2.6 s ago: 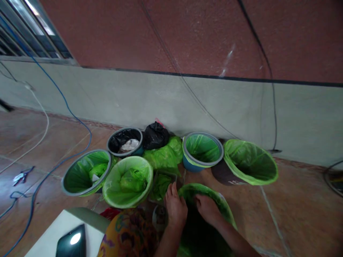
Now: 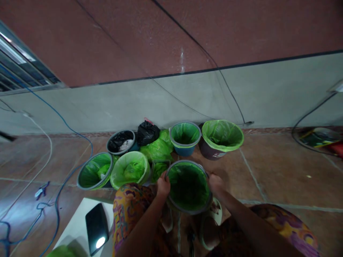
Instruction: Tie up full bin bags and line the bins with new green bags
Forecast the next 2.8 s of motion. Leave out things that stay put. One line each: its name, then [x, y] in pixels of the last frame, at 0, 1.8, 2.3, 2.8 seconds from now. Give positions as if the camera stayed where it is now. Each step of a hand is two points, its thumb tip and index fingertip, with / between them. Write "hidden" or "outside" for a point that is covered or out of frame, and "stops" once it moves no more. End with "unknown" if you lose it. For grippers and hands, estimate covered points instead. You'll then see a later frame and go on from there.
large blue bin: [189, 188] [196, 189] [195, 190] [191, 195]
green bin liner: [189, 187] [196, 187] [195, 187] [191, 192]
grey bin rim ring: [189, 187] [196, 188] [194, 188] [191, 193]
right hand: [208, 179]/[206, 177] [216, 188]/[216, 190] [213, 189]/[212, 189] [196, 174]/[194, 164]

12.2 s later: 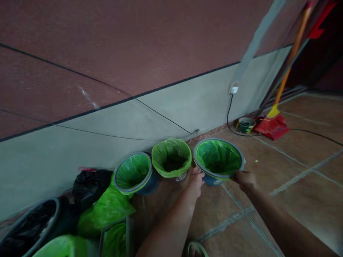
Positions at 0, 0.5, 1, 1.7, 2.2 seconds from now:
large blue bin: [218, 164] [206, 152] stops
green bin liner: [218, 157] [207, 145] stops
grey bin rim ring: [219, 158] [207, 145] stops
left hand: [206, 176]/[203, 168] [196, 181]/[195, 179] [191, 174]/[190, 174] [167, 186]/[167, 188] outside

